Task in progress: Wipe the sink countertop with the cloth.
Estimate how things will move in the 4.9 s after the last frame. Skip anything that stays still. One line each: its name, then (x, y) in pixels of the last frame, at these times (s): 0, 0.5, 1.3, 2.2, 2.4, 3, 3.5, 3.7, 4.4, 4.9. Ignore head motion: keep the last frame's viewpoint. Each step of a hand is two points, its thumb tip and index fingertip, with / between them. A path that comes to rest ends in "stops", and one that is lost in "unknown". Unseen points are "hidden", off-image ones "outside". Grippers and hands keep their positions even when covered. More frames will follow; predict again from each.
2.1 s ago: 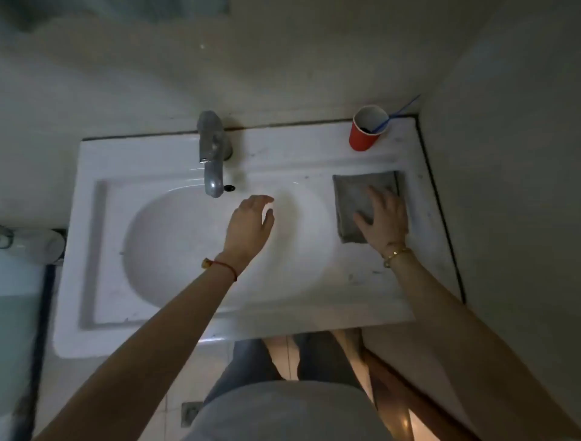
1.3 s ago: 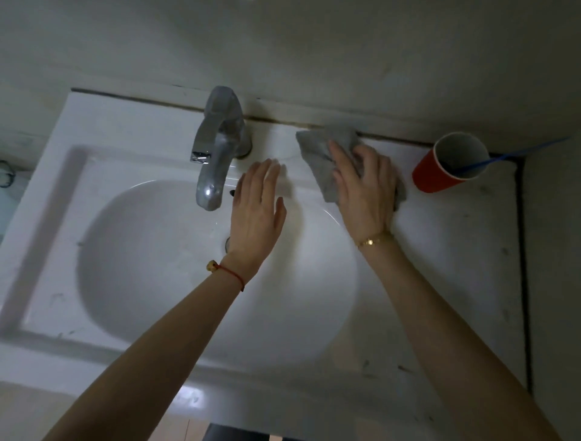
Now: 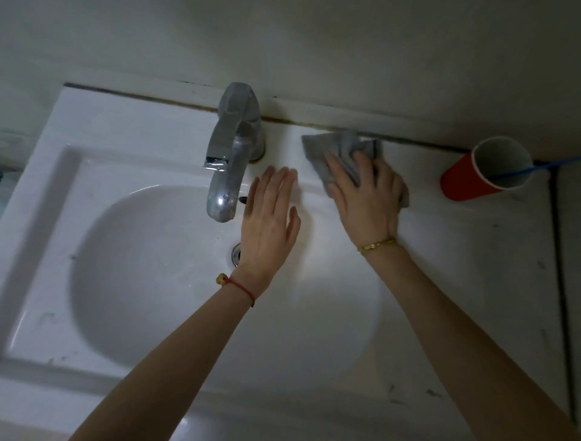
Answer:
gray cloth: (351, 166) (381, 183) (397, 249) (432, 286) (480, 298) (532, 219) (541, 294) (533, 253) (477, 307) (531, 288)
left hand: (289, 205)/(286, 171) (316, 205)/(319, 173) (316, 207)/(319, 173) (396, 229)/(403, 192) (406, 226)/(414, 189) (403, 223)/(414, 187) (410, 229)/(418, 189) (412, 266)/(426, 231) (408, 268)/(416, 232) (408, 268)/(417, 233)
right hand: (333, 181)/(336, 152) (365, 205)/(375, 171) (383, 262)/(385, 239) (411, 297)/(421, 271) (466, 301)/(479, 279) (510, 221)/(527, 208) (522, 295)/(548, 280) (504, 257)/(524, 240) (457, 311)/(472, 285) (510, 293)/(533, 269)

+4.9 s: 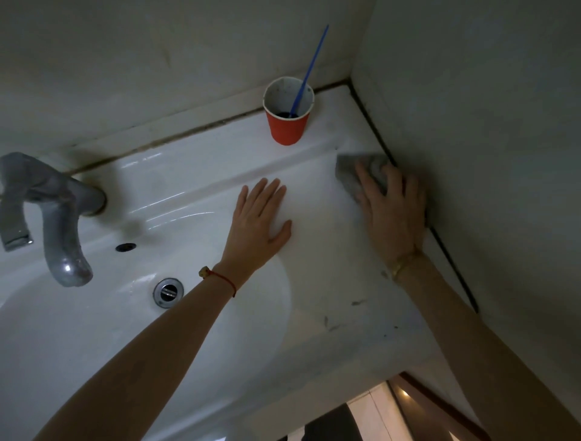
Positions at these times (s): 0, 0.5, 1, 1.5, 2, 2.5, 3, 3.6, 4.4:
gray cloth: (371, 179) (399, 189) (374, 169) (358, 158) (371, 175) (415, 237) (429, 263) (375, 293) (343, 308)
right hand: (361, 191)/(365, 164) (385, 203)/(396, 175) (361, 184)/(373, 157) (338, 169)/(353, 142) (357, 195)/(374, 158) (402, 250)/(425, 224) (418, 274)/(442, 255) (363, 305)/(375, 285) (338, 321)/(345, 304)

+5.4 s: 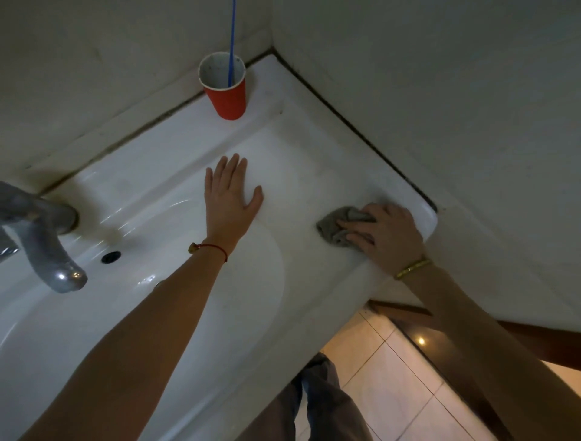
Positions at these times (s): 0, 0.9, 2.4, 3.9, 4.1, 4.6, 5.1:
gray cloth: (348, 226) (302, 200) (384, 241) (368, 280) (304, 325) (308, 322) (330, 299)
left hand: (256, 186)/(240, 161) (256, 185)/(240, 159) (323, 228)/(324, 207) stops
right hand: (349, 230)/(347, 224) (297, 210)/(297, 193) (380, 251)/(380, 242) (348, 286)/(379, 276) (291, 342)/(305, 319) (298, 343)/(306, 321) (323, 317)/(328, 297)

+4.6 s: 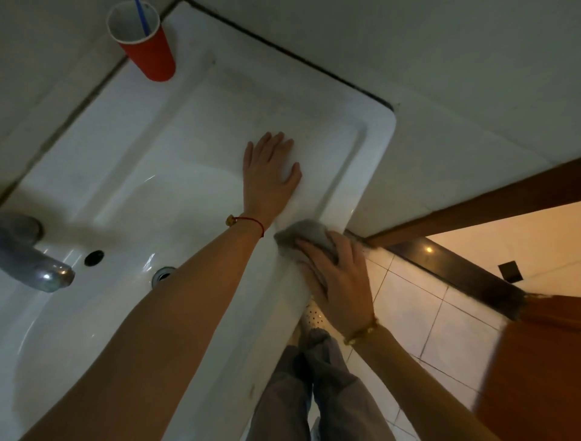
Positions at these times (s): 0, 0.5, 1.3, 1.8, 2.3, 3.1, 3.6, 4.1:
gray cloth: (308, 243) (321, 215) (371, 130) (365, 135) (352, 163) (272, 307) (291, 278) (312, 240)
left hand: (294, 163)/(287, 142) (294, 163)/(288, 142) (295, 162)/(288, 139) (295, 162)/(289, 139) (270, 211)/(267, 185) (248, 327)/(252, 307) (246, 325)/(249, 303) (246, 325)/(249, 302)
right hand: (304, 262)/(306, 243) (320, 232)/(319, 215) (368, 132)/(373, 132) (360, 142)/(365, 142) (345, 172)/(349, 166) (271, 325)/(274, 303) (285, 296)/(294, 277) (303, 252)/(310, 236)

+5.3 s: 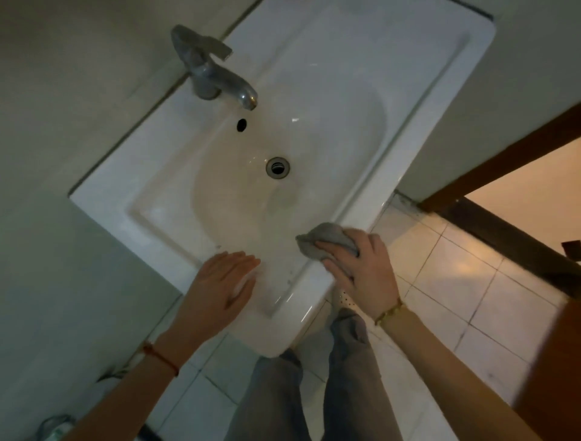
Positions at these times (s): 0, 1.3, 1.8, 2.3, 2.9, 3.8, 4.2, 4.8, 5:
gray cloth: (328, 243) (303, 269) (282, 291) (264, 309) (240, 297) (249, 290) (275, 274) (283, 257) (274, 283)
left hand: (251, 279)/(256, 261) (245, 279)/(249, 260) (236, 274)/(244, 255) (193, 256)/(211, 242) (177, 245)/(196, 234) (179, 243)/(196, 231) (178, 241)/(194, 228) (199, 260)/(213, 245) (234, 269)/(241, 256)
right hand: (325, 255)/(324, 239) (294, 280)/(300, 261) (275, 308)/(282, 289) (251, 319)/(266, 320) (226, 301)/(245, 295) (232, 293)/(247, 282) (270, 271)/(275, 273) (280, 252)/(293, 256) (275, 283)/(282, 276)

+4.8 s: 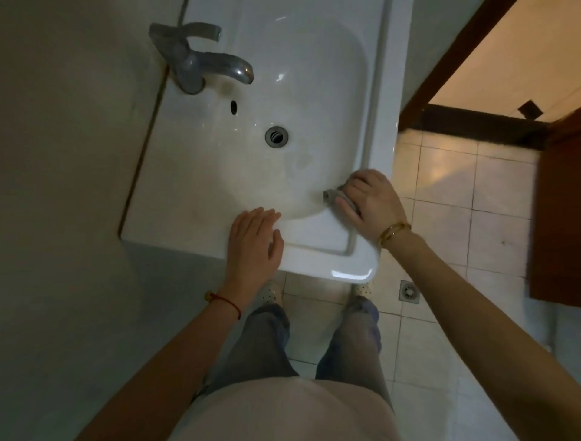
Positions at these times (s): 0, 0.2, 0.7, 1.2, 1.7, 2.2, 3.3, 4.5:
gray cloth: (341, 197) (344, 221) (358, 199) (356, 184) (351, 179) (180, 142) (149, 168) (186, 205)
left hand: (275, 231)/(275, 216) (307, 225)/(303, 214) (315, 223)/(311, 218) (314, 222)/(306, 214) (302, 221)/(286, 212) (253, 232)/(224, 250) (251, 235)/(221, 251) (267, 239)/(238, 253)
right hand: (340, 192)/(346, 194) (347, 219)/(346, 213) (357, 194)/(353, 192) (352, 184)/(348, 181) (356, 181)/(351, 179) (173, 145)/(173, 141) (164, 180)/(147, 180) (208, 212)/(189, 214)

